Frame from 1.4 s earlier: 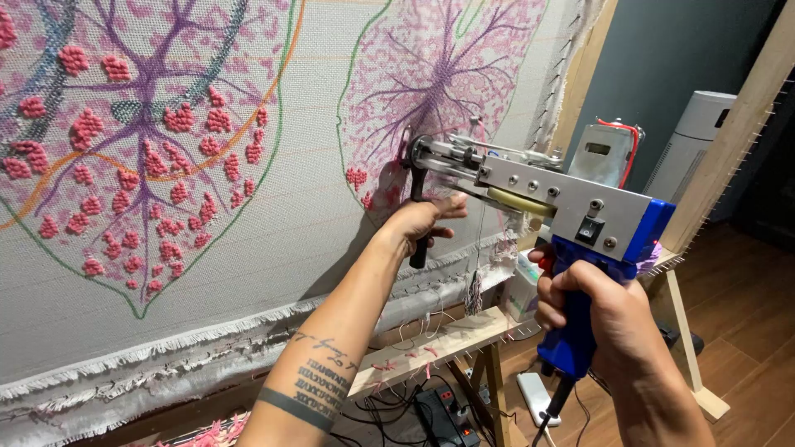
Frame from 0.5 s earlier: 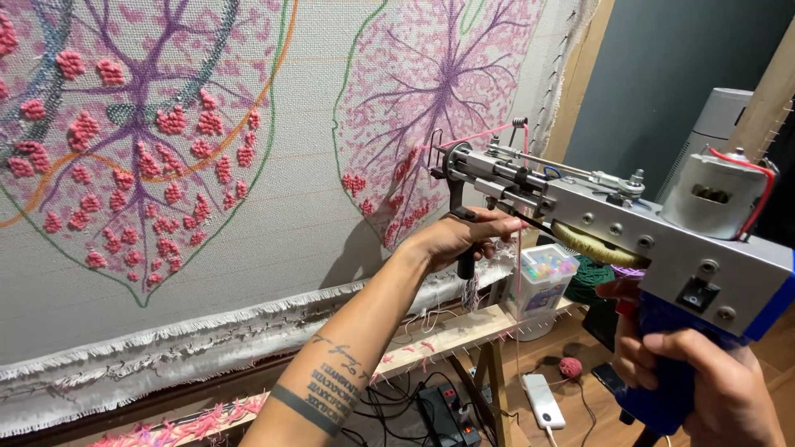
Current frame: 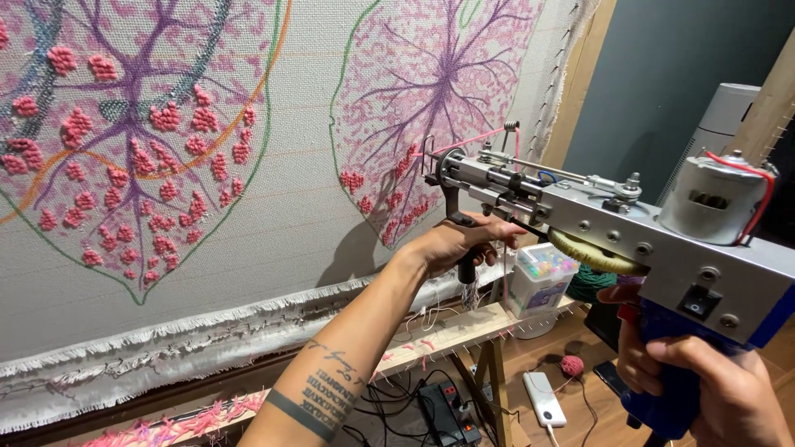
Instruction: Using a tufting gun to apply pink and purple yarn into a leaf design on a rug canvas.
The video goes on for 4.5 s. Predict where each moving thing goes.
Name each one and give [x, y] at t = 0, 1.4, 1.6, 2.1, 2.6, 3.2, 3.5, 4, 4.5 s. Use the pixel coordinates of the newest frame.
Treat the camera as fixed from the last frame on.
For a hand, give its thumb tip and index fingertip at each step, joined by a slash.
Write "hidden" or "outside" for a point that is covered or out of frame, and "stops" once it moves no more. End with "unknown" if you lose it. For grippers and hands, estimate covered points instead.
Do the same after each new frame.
blue and silver tufting gun: [646, 246] [550, 207] [557, 205] [607, 221] [679, 246] [613, 235] [579, 227] [560, 214] [579, 200]
left hand: [507, 229]/[521, 235] [459, 193]/[467, 198] [462, 191]/[467, 197] [493, 207]/[503, 203] [526, 236]/[537, 243] [495, 233]/[505, 239] [478, 216]/[486, 224] [464, 203]/[467, 217] [473, 188]/[480, 200]
right hand: [656, 346]/[631, 309] [555, 271]/[546, 261] [556, 269]/[550, 261] [621, 307]/[605, 285] [686, 350]/[647, 305] [625, 325]/[600, 297] [585, 311]/[566, 292] [551, 287]/[534, 272] [573, 274]/[567, 268]

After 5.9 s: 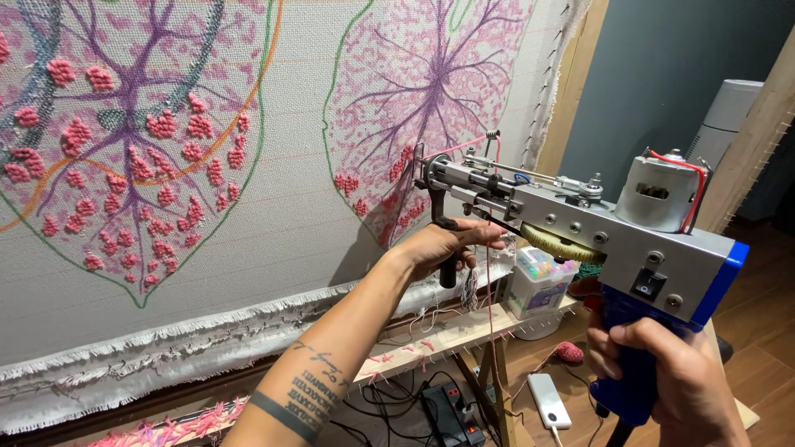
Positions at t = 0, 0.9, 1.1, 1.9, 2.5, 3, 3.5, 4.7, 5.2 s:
blue and silver tufting gun: [609, 238] [551, 215] [555, 210] [637, 237] [632, 275] [487, 281] [508, 323] [460, 248] [441, 232]
small pink yarn ball: [569, 353] [569, 353] [569, 353] [569, 353] [569, 353] [569, 353] [569, 353] [569, 353] [556, 395]
left hand: [495, 229]/[502, 235] [454, 203]/[465, 212] [457, 199]/[468, 210] [501, 212]/[507, 212] [475, 266]/[478, 276] [345, 293]/[353, 301] [358, 309]/[364, 322] [336, 293]/[345, 287] [315, 280]/[328, 279]
right hand: [621, 327]/[600, 307] [547, 291]/[540, 279] [549, 287]/[529, 275] [649, 325]/[611, 295] [669, 350]/[633, 316] [498, 194]/[495, 172] [413, 211]/[427, 158] [703, 443]/outside [676, 85]/[665, 84]

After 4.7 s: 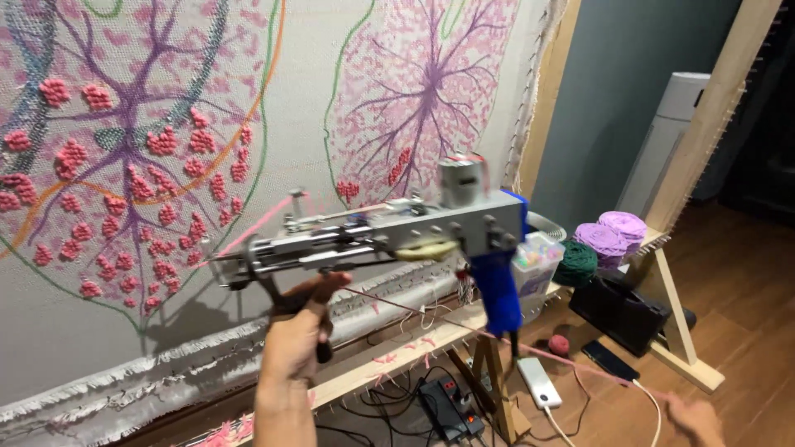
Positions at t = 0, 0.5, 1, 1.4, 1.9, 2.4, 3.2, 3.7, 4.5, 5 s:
blue and silver tufting gun: [447, 231] [429, 216] [443, 237] [421, 228] [447, 218] [498, 261] [534, 273] [540, 275] [602, 258] [598, 234]
small pink yarn ball: [559, 345] [562, 349] [631, 391] [677, 419] stops
left hand: [331, 284]/[338, 278] [308, 273]/[320, 271] [305, 274]/[312, 273] [290, 277]/[300, 279] [322, 276]/[331, 267] [370, 291]/[371, 288] [404, 308]/[407, 302] [411, 300]/[414, 297] [424, 263]/[427, 255] [421, 247]/[423, 237]
right hand: [658, 389]/[674, 410] [628, 71]/[618, 70] unknown

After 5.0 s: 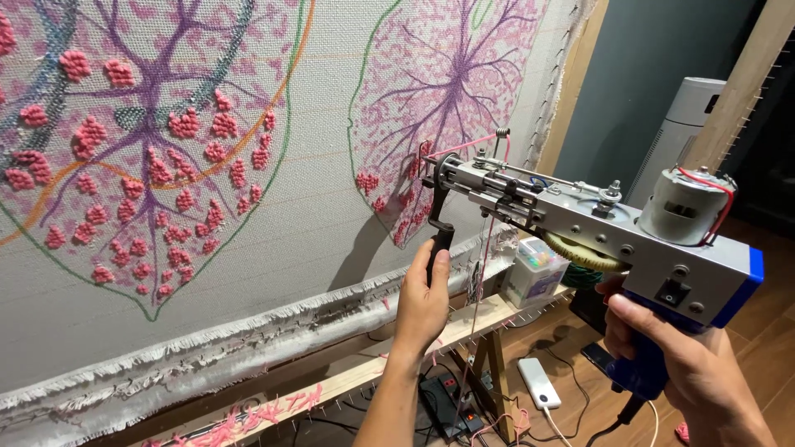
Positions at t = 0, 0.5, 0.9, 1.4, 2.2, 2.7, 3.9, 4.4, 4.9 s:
blue and silver tufting gun: [634, 251] [619, 239] [568, 206] [567, 191] [672, 225] [710, 245] [693, 225] [673, 216] [633, 207]
left hand: [444, 252]/[445, 241] [434, 244]/[437, 233] [414, 223]/[421, 227] [416, 213]/[423, 221] [511, 222]/[497, 215] [519, 230]/[521, 233] [512, 223]/[517, 230] [499, 225]/[509, 234] [494, 221]/[487, 236]
right hand: [619, 303]/[609, 296] [606, 287]/[601, 286] [549, 262]/[554, 260] [553, 249]/[557, 248] [668, 292]/[667, 296] [694, 319]/[670, 309] [706, 324]/[664, 294] [684, 315]/[657, 294] [645, 302]/[624, 289]

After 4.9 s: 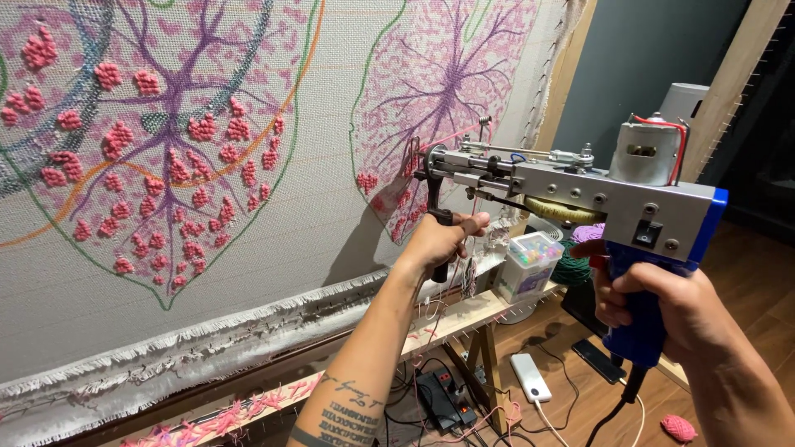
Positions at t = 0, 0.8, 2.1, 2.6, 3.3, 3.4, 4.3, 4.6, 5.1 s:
blue and silver tufting gun: [609, 202] [557, 181] [638, 202] [601, 193] [558, 186] [555, 184] [669, 220] [692, 238] [670, 235]
left hand: [486, 218]/[481, 233] [463, 194]/[462, 198] [493, 212]/[497, 227] [480, 206]/[479, 224] [461, 190]/[458, 201] [462, 189]/[459, 196] [512, 213]/[511, 216] [468, 196]/[451, 183] [414, 141]/[409, 138]
right hand: [620, 285]/[603, 275] [557, 252]/[542, 236] [659, 284]/[632, 269] [612, 274]/[596, 263] [551, 259]/[537, 243] [553, 259]/[539, 243] [672, 303]/[637, 289] [680, 313]/[641, 301] [669, 312]/[634, 296]

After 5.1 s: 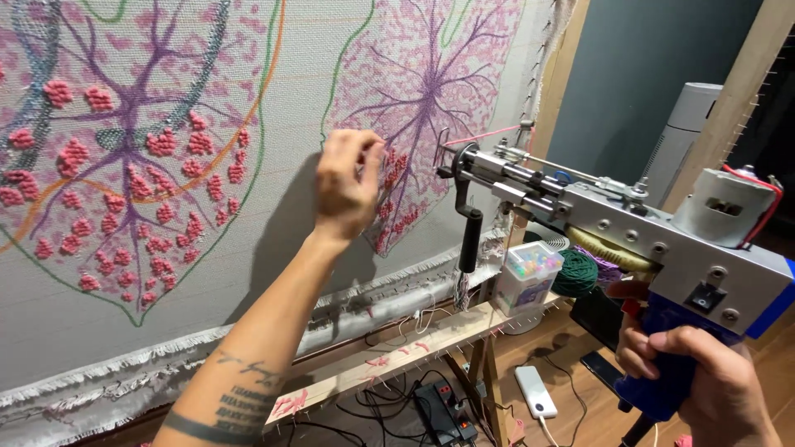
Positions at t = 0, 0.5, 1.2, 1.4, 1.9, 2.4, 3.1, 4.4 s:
blue and silver tufting gun: [665, 251] [624, 245] [583, 219] [548, 218] [520, 218] [518, 209] [607, 226] [575, 219]
left hand: [388, 152]/[384, 149] [378, 172]/[379, 187] [442, 238]/[439, 239] [422, 231]/[431, 230] [389, 210]/[382, 216] [385, 201]/[371, 211] [470, 232]/[487, 223] [473, 237]/[475, 235]
right hand: [662, 335]/[627, 316] [631, 331]/[593, 291] [582, 304]/[566, 286] [544, 298]/[531, 278] [502, 285]/[503, 290] [499, 278]/[481, 260] [610, 312]/[599, 307] [577, 294]/[561, 277]

